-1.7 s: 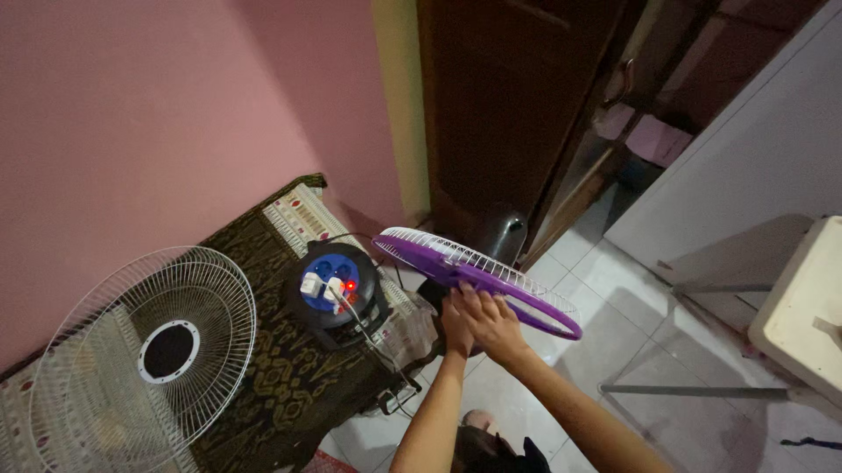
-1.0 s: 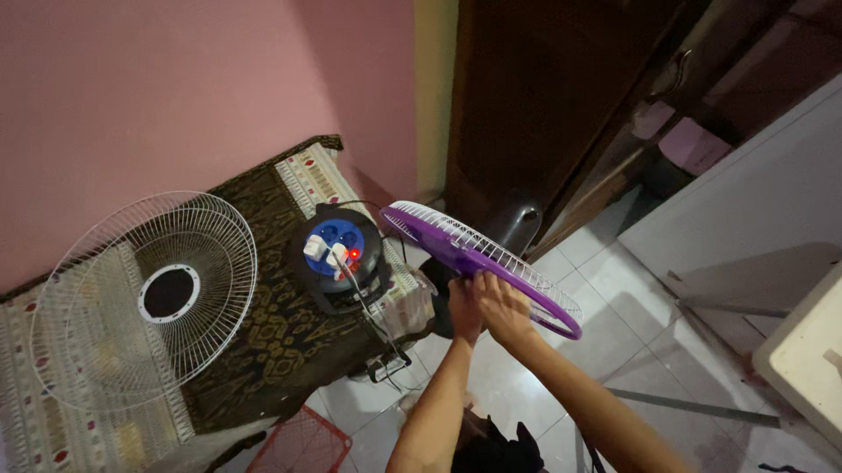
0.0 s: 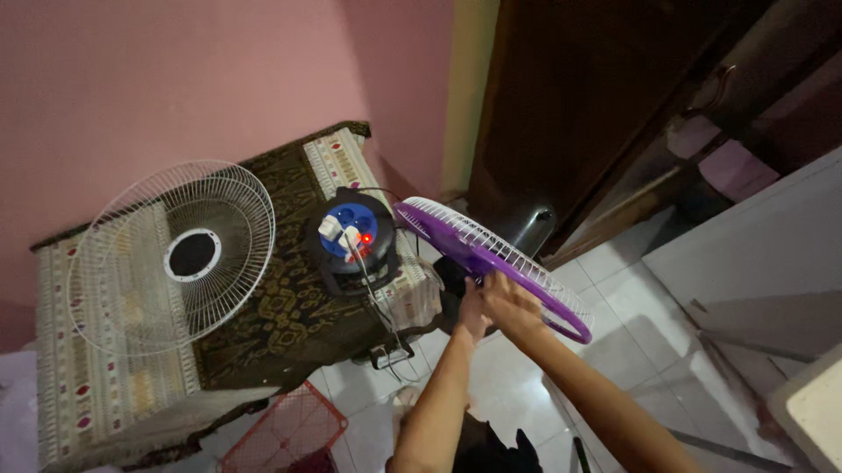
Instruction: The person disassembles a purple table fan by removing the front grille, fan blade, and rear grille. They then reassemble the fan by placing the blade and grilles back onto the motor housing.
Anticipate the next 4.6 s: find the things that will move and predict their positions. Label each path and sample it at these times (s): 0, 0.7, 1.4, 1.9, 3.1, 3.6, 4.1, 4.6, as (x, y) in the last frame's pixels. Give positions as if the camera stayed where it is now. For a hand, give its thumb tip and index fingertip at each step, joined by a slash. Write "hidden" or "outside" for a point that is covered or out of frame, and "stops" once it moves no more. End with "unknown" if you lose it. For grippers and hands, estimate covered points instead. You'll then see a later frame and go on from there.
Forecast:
purple grille rim ring: (492, 272) (492, 272) (492, 272) (492, 272) (498, 278) (498, 288) (524, 306) (493, 341)
left hand: (466, 280)/(495, 278) (467, 271)/(492, 278) (490, 274)/(477, 281) (469, 266)/(498, 266) (445, 252)/(444, 244) (447, 266)/(452, 254) (440, 270)/(441, 258) (375, 275)/(377, 263)
right hand: (489, 287)/(489, 279) (479, 285)/(484, 284) (504, 277)/(487, 271) (500, 287)/(505, 283) (509, 288)/(510, 283) (509, 301)/(510, 292) (512, 298)/(521, 294) (456, 291)/(475, 276)

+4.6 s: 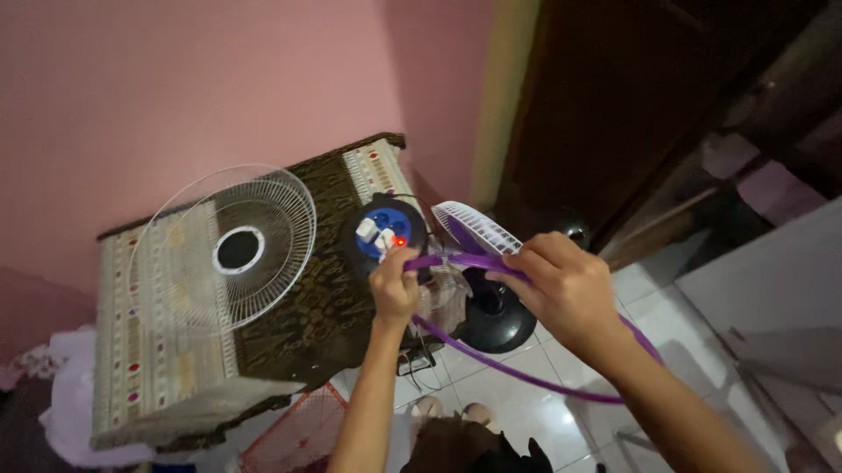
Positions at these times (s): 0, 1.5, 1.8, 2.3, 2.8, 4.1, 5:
purple grille rim ring: (526, 326) (184, 221) (207, 231) (208, 235) stops
purple fan blade: (467, 240) (467, 240) (467, 240) (467, 240) (467, 240) (509, 268) (509, 269)
left hand: (413, 262)/(415, 252) (276, 228)/(276, 231) (287, 252)/(288, 244) (298, 261)/(293, 254) (333, 241)/(333, 238) (503, 277)/(505, 283) (500, 274)/(509, 283)
right hand: (494, 276)/(513, 263) (302, 210)/(306, 223) (305, 226)/(312, 238) (306, 245)/(315, 243) (335, 233)/(335, 232) (519, 305)/(521, 293) (531, 289)/(533, 282)

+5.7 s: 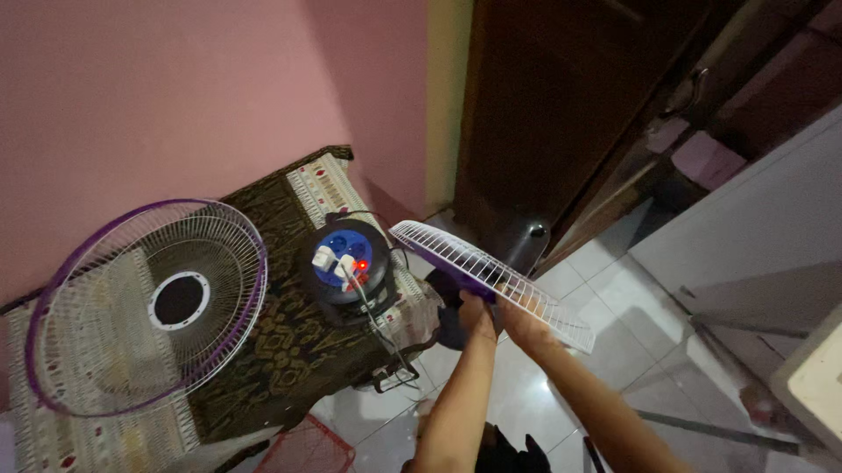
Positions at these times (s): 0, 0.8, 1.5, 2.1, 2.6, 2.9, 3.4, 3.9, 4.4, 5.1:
left hand: (461, 285)/(482, 296) (469, 289)/(471, 300) (467, 294)/(474, 303) (463, 293)/(481, 295) (462, 292)/(468, 303) (472, 289)/(471, 296) (477, 296)/(472, 301) (463, 278)/(482, 288) (454, 284)/(478, 291) (472, 293)/(466, 302)
right hand: (500, 297)/(501, 296) (485, 301)/(486, 297) (493, 302)/(491, 297) (484, 294)/(481, 289) (482, 302)/(486, 297) (482, 295)/(485, 292) (489, 298)/(485, 294) (499, 298)/(495, 293) (480, 298)/(487, 291) (485, 315)/(489, 312)

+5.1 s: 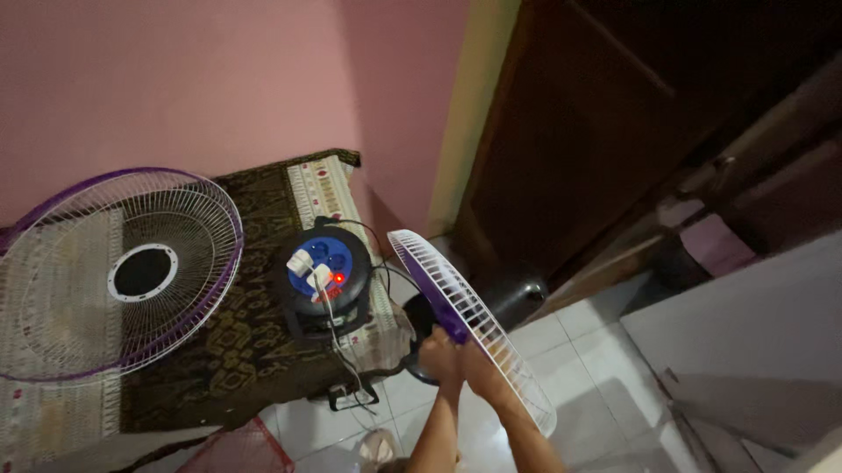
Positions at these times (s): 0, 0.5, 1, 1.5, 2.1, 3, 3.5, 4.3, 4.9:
black fan with white rear grille: (475, 321) (466, 325) (462, 326) (475, 321) (510, 287) (533, 258) (537, 248) stops
purple fan blade: (453, 325) (449, 329) (444, 325) (467, 326) (493, 290) (514, 268) (515, 254) stops
black blade cap nut: hidden hidden hidden hidden (490, 303) (507, 282) (502, 269) stops
left hand: (449, 326)/(442, 333) (425, 319)/(445, 343) (434, 315)/(449, 338) (459, 322)/(474, 326) (485, 294)/(496, 294) (503, 275)/(511, 282) (503, 266)/(522, 284) (513, 268)/(504, 275) (500, 267)/(509, 265)
right hand: (455, 354)/(460, 353) (459, 346)/(466, 346) (460, 350)/(465, 341) (479, 337)/(481, 326) (511, 305)/(508, 296) (532, 280)/(530, 262) (524, 270)/(532, 256) (530, 270)/(538, 257) (530, 269)/(534, 251)

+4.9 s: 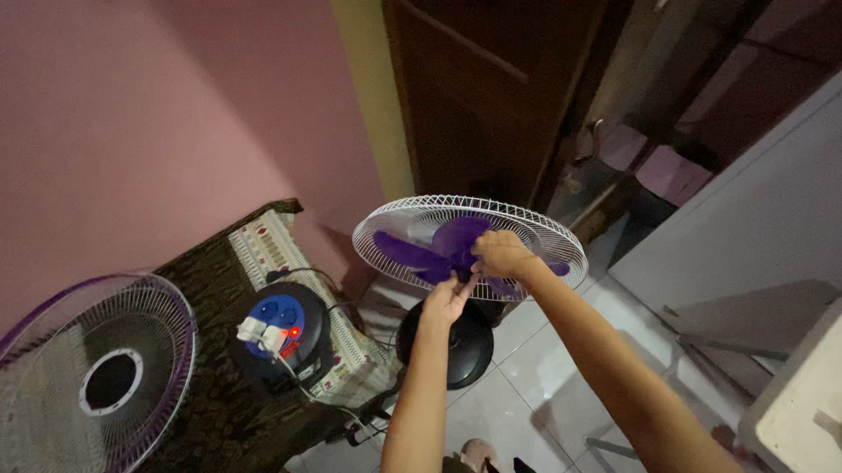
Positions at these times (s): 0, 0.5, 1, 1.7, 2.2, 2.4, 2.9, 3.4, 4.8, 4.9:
purple fan blade: (462, 259) (459, 257) (460, 258) (458, 260) (458, 264) (458, 266) (459, 277) (448, 291) (443, 304) (443, 305)
black blade cap nut: (462, 273) (460, 271) (459, 273) (460, 274) (458, 278) (456, 281) (458, 289) (449, 303) (446, 316) (445, 316)
left hand: (455, 272)/(463, 268) (454, 268)/(464, 270) (443, 268)/(472, 274) (454, 270)/(462, 271) (446, 272)/(460, 269) (459, 276)/(457, 275) (452, 288)/(455, 284) (440, 299)/(452, 298) (435, 310)/(444, 306) (440, 311)/(440, 302)
right hand: (474, 270)/(475, 251) (473, 269)/(476, 251) (473, 270)/(476, 252) (471, 270)/(474, 253) (472, 276)/(474, 257) (472, 278)/(474, 259) (472, 289)/(474, 272) (461, 306)/(464, 288) (457, 320)/(460, 304) (455, 320)/(460, 303)

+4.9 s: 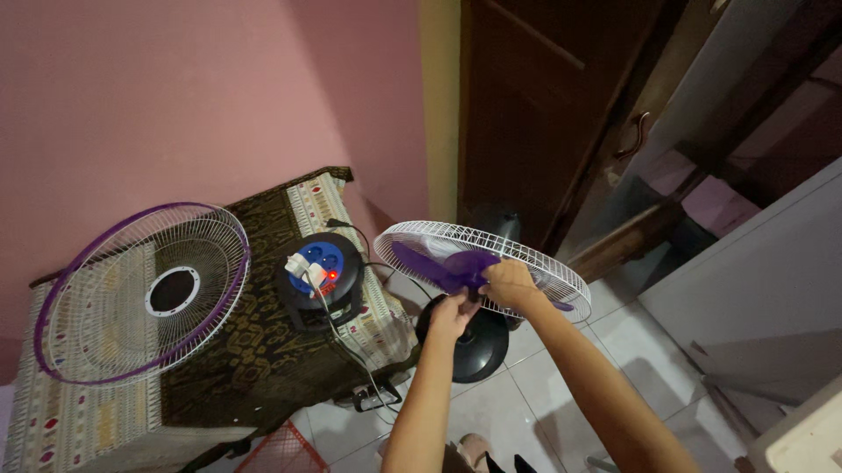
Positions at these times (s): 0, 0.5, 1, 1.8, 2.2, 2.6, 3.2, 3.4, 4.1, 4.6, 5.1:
black fan with white rear grille: (483, 264) (483, 264) (483, 264) (483, 264) (483, 264) (483, 264) (483, 264) (483, 264) (443, 296) (443, 316) (493, 416)
purple fan blade: (471, 277) (471, 280) (467, 285) (464, 286) (462, 289) (465, 288) (463, 291) (465, 299) (472, 299) (473, 312) (473, 312)
black blade cap nut: (470, 294) (465, 298) (463, 302) (460, 306) (458, 309) (460, 307) (457, 310) (454, 317) (462, 318) (463, 322) (465, 340)
left hand: (465, 288)/(467, 281) (460, 296)/(459, 289) (451, 292)/(460, 293) (452, 300)/(458, 299) (444, 299)/(458, 304) (447, 298)/(459, 303) (447, 297)/(460, 295) (457, 307)/(456, 299) (451, 297)/(465, 304) (456, 306)/(463, 306) (465, 329)/(470, 333)
right hand: (480, 292)/(486, 279) (481, 296)/(483, 282) (476, 301)/(482, 287) (473, 306)/(479, 293) (473, 308)/(478, 295) (473, 308)/(480, 296) (471, 310)/(479, 300) (471, 314)/(481, 306) (477, 325)/(475, 305) (488, 307)/(468, 274) (516, 322)/(503, 308)

